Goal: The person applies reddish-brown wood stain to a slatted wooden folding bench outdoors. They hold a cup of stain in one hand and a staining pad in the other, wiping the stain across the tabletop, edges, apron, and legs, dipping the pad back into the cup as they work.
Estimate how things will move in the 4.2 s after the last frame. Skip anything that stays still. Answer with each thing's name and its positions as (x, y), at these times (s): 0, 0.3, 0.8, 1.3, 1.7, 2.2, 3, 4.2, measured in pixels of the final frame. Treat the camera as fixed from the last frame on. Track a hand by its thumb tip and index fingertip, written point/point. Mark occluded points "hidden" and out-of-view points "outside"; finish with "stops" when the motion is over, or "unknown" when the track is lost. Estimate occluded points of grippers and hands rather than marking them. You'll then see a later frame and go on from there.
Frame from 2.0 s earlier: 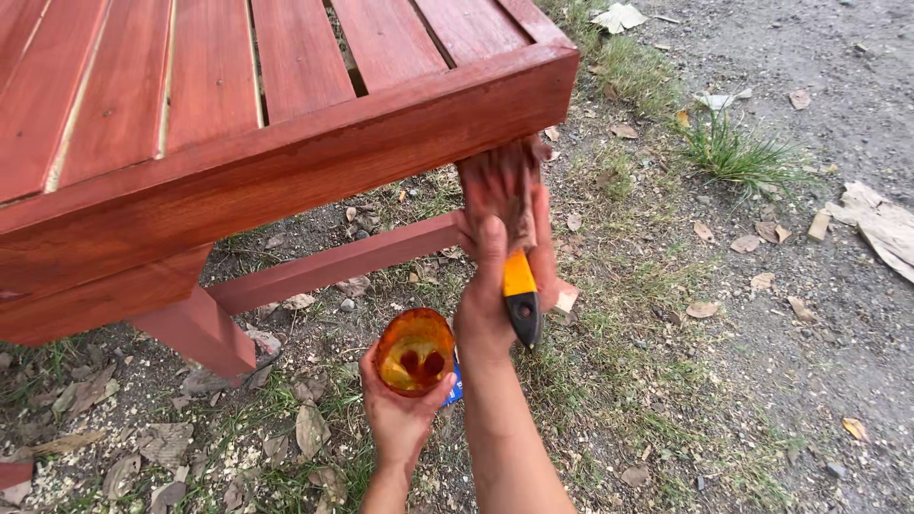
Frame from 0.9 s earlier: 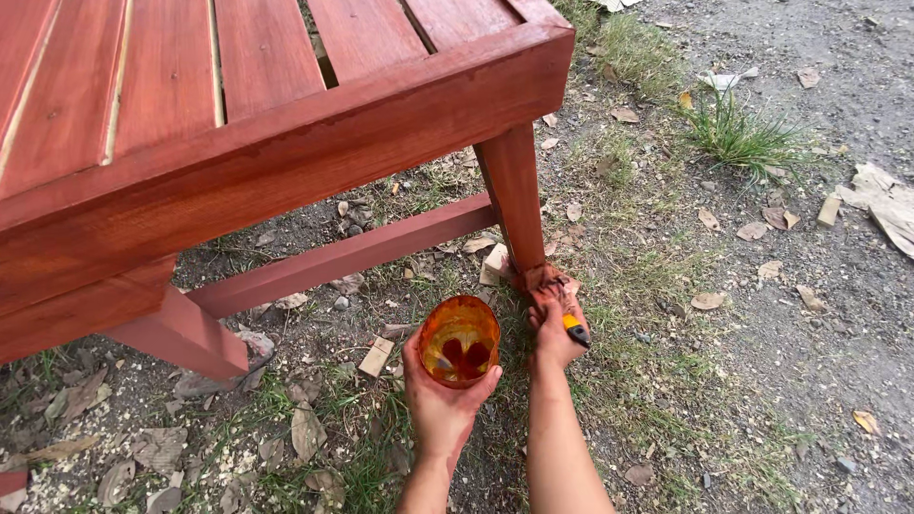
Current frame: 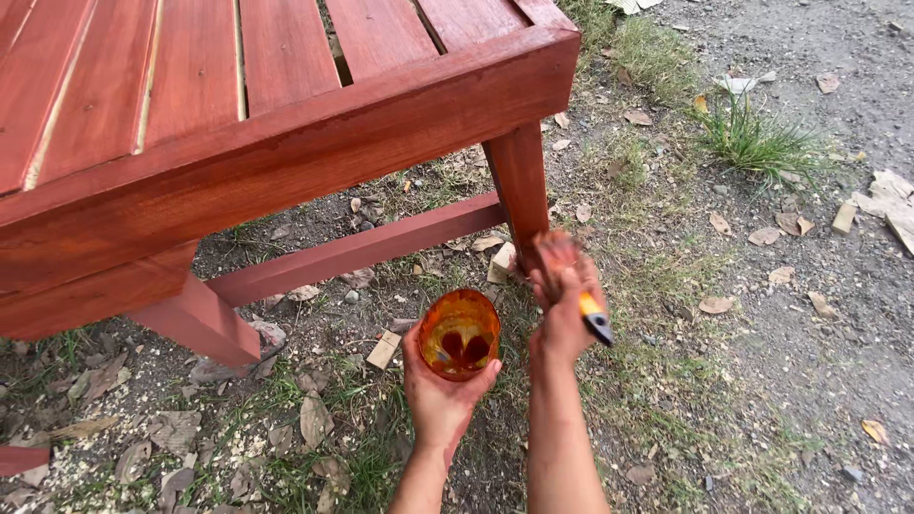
plastic cup of stain: (460, 334) (472, 325) (457, 331) (439, 311) (437, 308) (407, 315) (412, 313) (384, 334)
orange-handled brush with staining pad: (576, 281) (593, 287) (571, 250) (600, 178) (609, 184) (540, 207) (551, 225) (497, 278)
left hand: (498, 364)/(438, 318) (510, 359)/(451, 309) (498, 360)/(437, 315) (482, 342)/(418, 299) (478, 338)/(412, 293) (451, 340)/(386, 301) (455, 341)/(393, 299) (420, 359)/(343, 313)
right hand: (571, 272)/(583, 254) (588, 271)/(599, 258) (563, 237)/(582, 217) (592, 173)/(598, 150) (608, 190)/(614, 170) (536, 205)/(545, 178) (549, 227)/(566, 204) (492, 291)/(489, 250)

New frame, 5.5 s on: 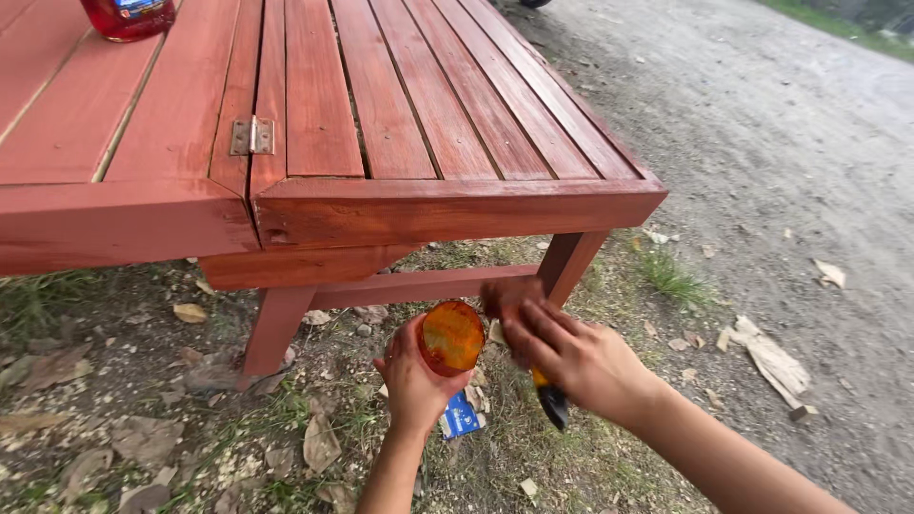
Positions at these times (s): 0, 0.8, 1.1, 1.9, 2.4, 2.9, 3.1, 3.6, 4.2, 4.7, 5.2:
plastic cup of stain: (451, 337) (470, 326) (478, 321) (465, 324) (468, 330) (458, 336) (466, 335) (452, 344) (458, 349) (466, 340) (452, 345)
orange-handled brush with staining pad: (526, 343) (568, 305) (546, 290) (522, 285) (540, 293) (520, 325) (543, 291) (533, 331) (534, 347) (521, 331) (545, 301)
left hand: (473, 374)/(425, 319) (495, 365)/(442, 304) (502, 359)/(451, 298) (491, 360)/(438, 304) (493, 364)/(443, 310) (485, 369)/(435, 317) (492, 368)/(442, 316) (478, 379)/(428, 324) (487, 381)/(437, 331) (492, 377)/(440, 324) (484, 378)/(434, 329)
right hand: (540, 359)/(513, 322) (571, 285)/(557, 252) (555, 273)/(549, 240) (532, 288)/(521, 255) (547, 322)/(536, 280) (529, 338)/(515, 300) (550, 308)/(544, 271) (527, 338)/(534, 306) (533, 347)/(515, 343) (525, 335)/(513, 339) (555, 311)/(535, 298)

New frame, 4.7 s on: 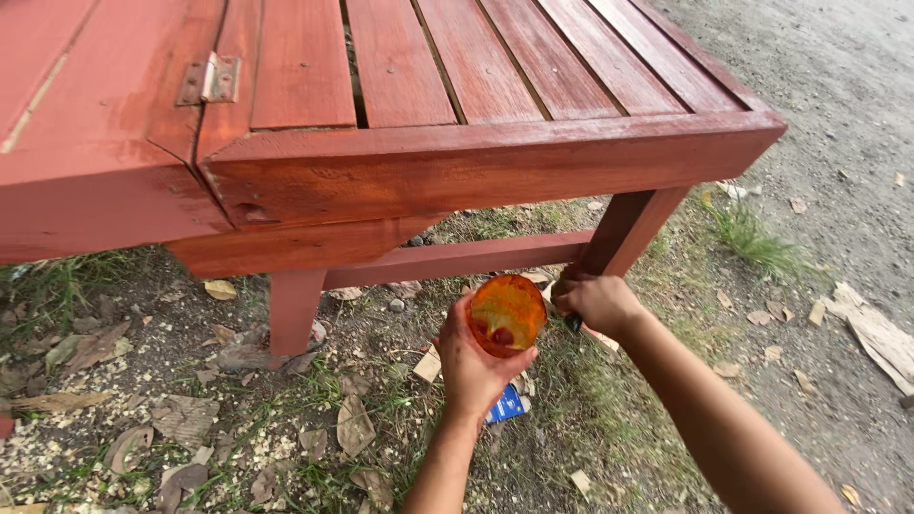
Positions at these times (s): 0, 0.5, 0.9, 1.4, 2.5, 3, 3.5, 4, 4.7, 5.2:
plastic cup of stain: (507, 314) (492, 320) (499, 331) (496, 332) (494, 343) (500, 345) (520, 333) (495, 288) (435, 273) (411, 293)
orange-handled brush with staining pad: (568, 301) (597, 269) (574, 306) (557, 312) (555, 333) (561, 315) (566, 294) (578, 259) (530, 222) (511, 233)
left hand: (536, 354)/(478, 298) (528, 356)/(472, 303) (531, 365)/(476, 311) (527, 371)/(473, 313) (524, 378)/(473, 322) (529, 381)/(479, 325) (548, 370)/(498, 314) (528, 326)/(469, 273) (466, 319)/(401, 244) (440, 336)/(386, 263)
right hand: (573, 306)/(560, 310) (609, 281)/(585, 266) (573, 322)/(559, 299) (554, 328)/(540, 299) (555, 349)/(546, 325) (558, 336)/(549, 312) (573, 313)/(559, 292) (590, 239)/(580, 218) (526, 226)/(532, 198) (502, 238)/(502, 222)

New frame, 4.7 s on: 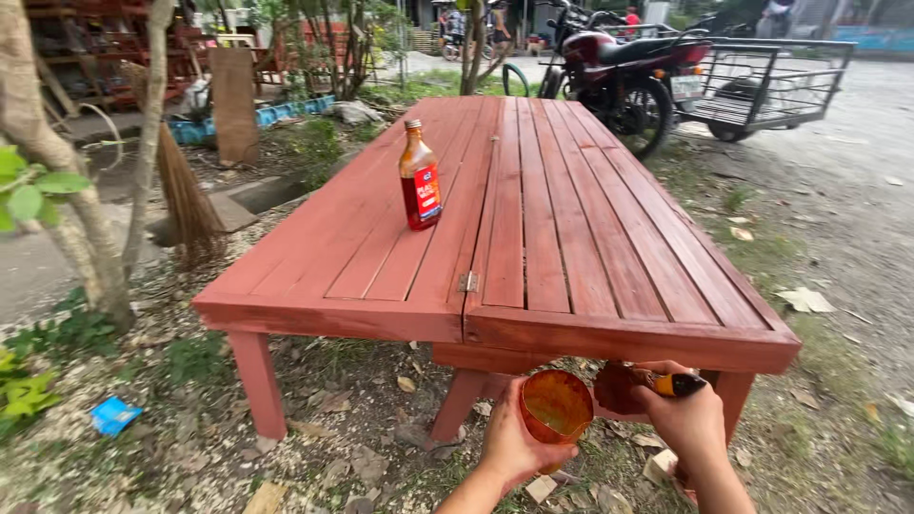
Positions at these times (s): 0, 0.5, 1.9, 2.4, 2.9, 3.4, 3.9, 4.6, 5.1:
plastic cup of stain: (556, 407) (535, 419) (528, 414) (535, 422) (536, 426) (527, 421) (523, 430) (539, 463) (494, 461)
orange-handled brush with staining pad: (643, 385) (626, 392) (616, 397) (572, 421) (568, 429) (599, 420) (557, 434) (644, 438) (560, 375)
left hand: (575, 451)/(533, 379) (553, 460)/(520, 392) (536, 457)/(511, 375) (547, 457)/(525, 377) (544, 458)/(528, 385) (533, 452)/(513, 380) (529, 457)/(520, 389) (567, 505)/(521, 438) (521, 495)/(473, 443)
right hand: (638, 387)/(645, 365) (618, 395)/(620, 381) (602, 413)/(609, 380) (562, 443)/(545, 407) (561, 452)/(541, 419) (585, 442)/(573, 409) (549, 457)/(529, 424) (640, 437)/(635, 417) (537, 353)/(544, 348)

